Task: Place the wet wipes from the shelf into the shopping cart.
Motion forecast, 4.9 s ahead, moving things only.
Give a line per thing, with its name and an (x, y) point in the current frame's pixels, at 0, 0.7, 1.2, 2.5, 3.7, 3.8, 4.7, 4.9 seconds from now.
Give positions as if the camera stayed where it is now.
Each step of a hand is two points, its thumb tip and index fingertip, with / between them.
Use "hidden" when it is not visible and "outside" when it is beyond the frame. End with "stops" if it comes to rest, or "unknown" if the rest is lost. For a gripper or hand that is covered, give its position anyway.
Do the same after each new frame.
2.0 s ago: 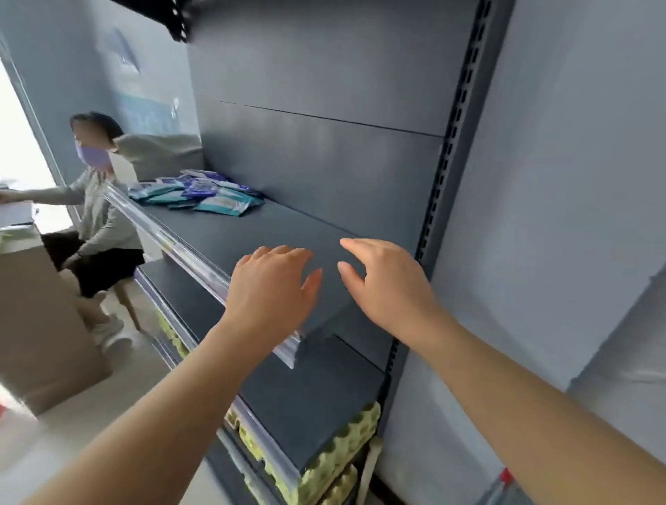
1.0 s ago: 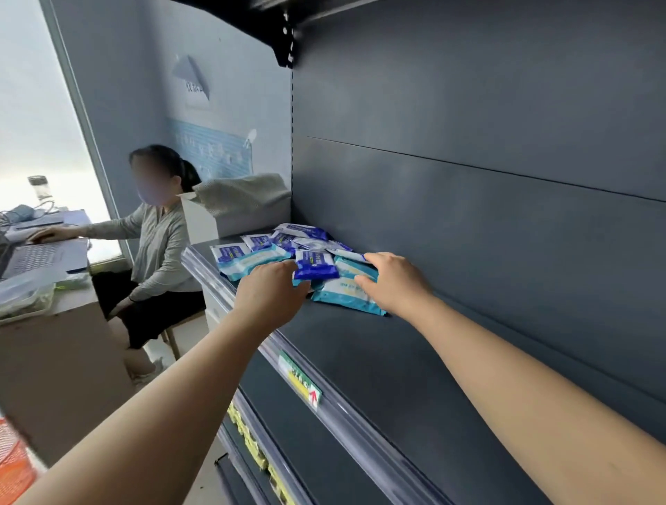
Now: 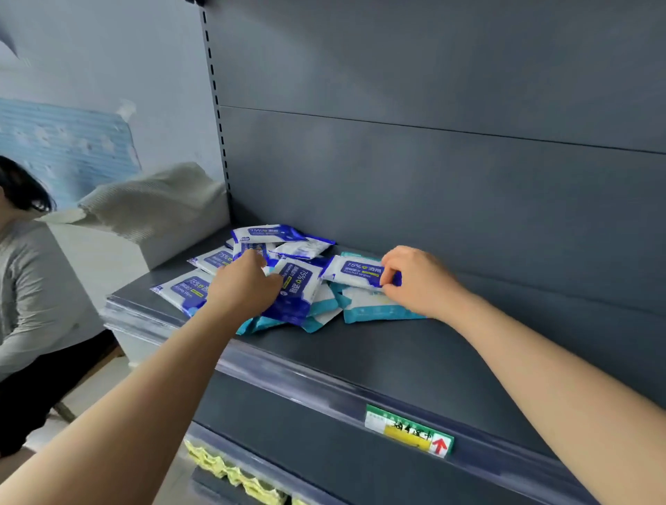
bunch of blue and teal wipe packs: (291, 288) (309, 299) (320, 286) outside outside outside outside outside
bunch of blue and teal wipe packs: (364, 277) (398, 283) (376, 276) outside outside outside outside outside
left hand: (279, 273)/(260, 262) (319, 303)/(268, 273) (332, 281)/(288, 273) outside outside outside outside outside
right hand: (390, 286)/(386, 291) (389, 290)/(404, 289) (363, 274)/(380, 268) outside outside outside outside outside

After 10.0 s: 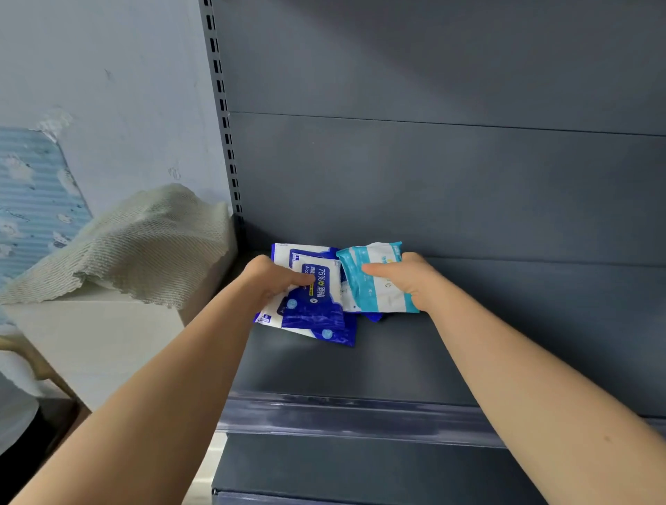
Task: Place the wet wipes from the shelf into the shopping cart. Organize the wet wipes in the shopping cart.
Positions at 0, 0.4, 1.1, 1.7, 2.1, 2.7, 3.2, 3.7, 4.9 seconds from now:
bunch of blue alcohol wipe packs: (309, 292) (336, 295) (429, 291) outside outside outside outside outside outside
bunch of teal wipe packs: (375, 278) (383, 276) (495, 274) outside outside outside outside outside outside
left hand: (318, 280)/(292, 277) (345, 273)/(322, 261) (445, 273)/(437, 262) outside outside outside outside outside outside
right hand: (360, 269)/(372, 267) (360, 268)/(373, 265) (479, 265)/(482, 256) outside outside outside outside outside outside

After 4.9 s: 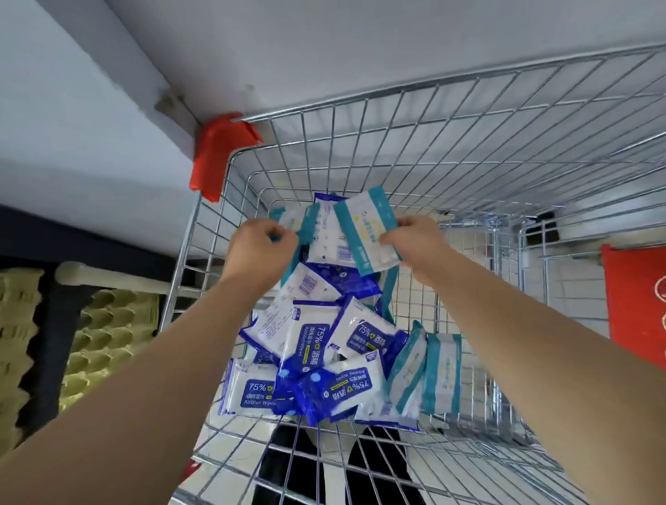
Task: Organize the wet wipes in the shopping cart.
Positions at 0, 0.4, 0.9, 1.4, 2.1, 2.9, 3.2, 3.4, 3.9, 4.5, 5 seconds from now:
bunch of teal wipe packs: (427, 372) (427, 372) (427, 372) (427, 372) (460, 308) (445, 261) stops
teal and white wipe pack: (367, 230) (365, 234) (411, 280) (459, 357) (495, 281) (499, 254) stops
teal and white wipe pack: (293, 227) (292, 222) (360, 277) (423, 329) (453, 267) (466, 247) stops
blue alcohol wipe pack: (366, 335) (366, 335) (366, 335) (366, 335) (366, 335) (366, 335) (366, 335) (377, 345) (393, 364) (454, 353) (487, 367)
blue alcohol wipe pack: (307, 344) (307, 344) (307, 344) (307, 344) (307, 344) (307, 344) (307, 344) (307, 344) (332, 356) (399, 331) (491, 334)
left hand: (287, 233)/(288, 244) (294, 228)/(274, 212) (368, 286)/(356, 278) (423, 330)/(415, 325) (455, 283)/(443, 255) (418, 269)/(419, 258) (359, 317)/(348, 268) (342, 355)/(345, 293) (340, 343)/(332, 309) (391, 317)/(375, 302) (459, 327)/(452, 313)
right hand: (379, 244)/(380, 229) (372, 251)/(379, 237) (418, 304)/(411, 284) (470, 370)/(460, 364) (504, 293)/(494, 278) (447, 310)/(444, 279) (408, 346)/(405, 323) (402, 353)/(405, 337) (412, 375)/(409, 364) (478, 358)/(476, 350) (529, 376)/(523, 368)

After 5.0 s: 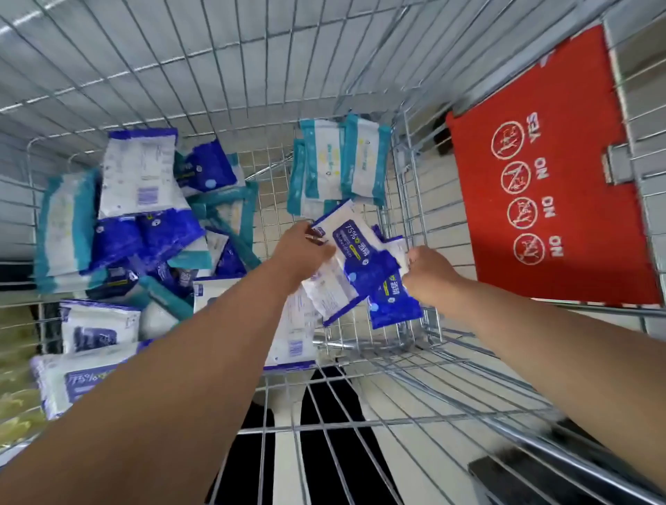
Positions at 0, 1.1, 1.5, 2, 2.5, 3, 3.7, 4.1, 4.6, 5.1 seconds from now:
blue alcohol wipe pack: (391, 283) (402, 312) (402, 312) (402, 312) (402, 312) (402, 312) (402, 312) (402, 312) hidden hidden
blue alcohol wipe pack: (356, 248) (356, 266) (369, 261) (362, 253) (354, 244) stops
blue alcohol wipe pack: hidden (300, 228) (332, 277) (334, 302) (343, 312) (343, 312) (343, 312) (343, 312) hidden hidden
blue alcohol wipe pack: hidden (260, 324) (260, 324) (272, 323) (201, 336) (204, 335) (211, 329) (294, 294) (328, 306) (310, 327)
blue alcohol wipe pack: (291, 333) (291, 333) (291, 333) (291, 333) (291, 333) (292, 334) (299, 300) (346, 262) (376, 278) (357, 318)
left hand: (331, 250)/(324, 237) (280, 236)/(277, 230) (321, 272)/(308, 237) (279, 292)/(281, 248) (210, 301)/(200, 298) (208, 294)/(202, 294) (193, 295)/(191, 303) (270, 268)/(268, 275) (324, 279)/(326, 248) (205, 182)/(207, 180)
right hand: (411, 280)/(405, 274) (387, 265)/(382, 279) (398, 253)/(391, 251) (343, 258)/(336, 240) (294, 294)/(278, 273) (303, 305)/(284, 297) (297, 281)/(306, 272) (379, 266)/(373, 259) (373, 268)/(367, 233) (310, 251)/(302, 232)

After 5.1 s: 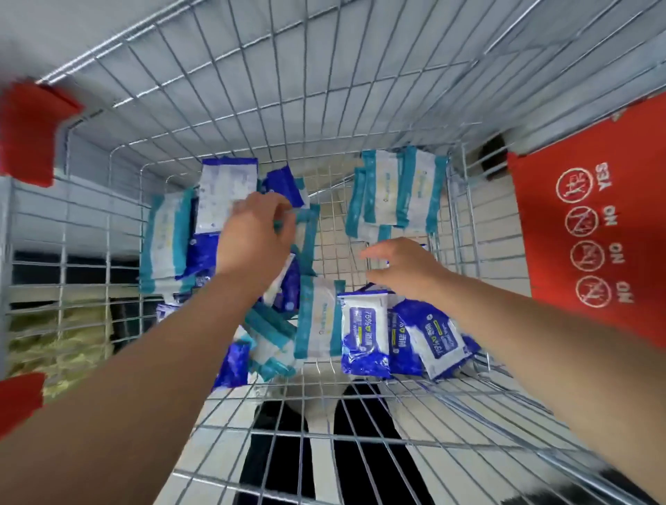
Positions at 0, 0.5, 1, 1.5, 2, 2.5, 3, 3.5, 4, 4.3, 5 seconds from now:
blue alcohol wipe pack: (226, 194) (228, 195) (171, 220) (272, 228) (379, 318) (365, 326) stops
blue alcohol wipe pack: (248, 249) (248, 249) (237, 231) (338, 248) (447, 345) (444, 359) stops
teal and white wipe pack: (319, 318) (319, 318) (319, 318) (319, 318) (319, 318) (319, 318) (319, 342) (285, 334) (281, 342) (277, 339) (386, 222)
teal and white wipe pack: (268, 331) (268, 331) (268, 331) (268, 331) (268, 331) (268, 331) (268, 331) (231, 319) (225, 327) (222, 327) (321, 211)
left hand: (288, 210)/(287, 207) (241, 216)/(217, 186) (187, 247)/(144, 223) (258, 242)/(242, 220) (368, 312)/(355, 299) (310, 288)/(317, 284) (238, 321)/(231, 298) (222, 322)/(216, 307) (222, 315)/(215, 307) (221, 303)/(208, 298) (309, 163)/(301, 165)
right hand: (370, 274)/(362, 255) (328, 301)/(325, 290) (250, 221)/(262, 219) (348, 247)/(352, 235) (460, 329)/(452, 324) (370, 294)/(363, 276) (326, 317)/(325, 308) (282, 319)/(282, 303) (265, 336)/(276, 322) (264, 331)/(264, 314) (391, 207)/(390, 198)

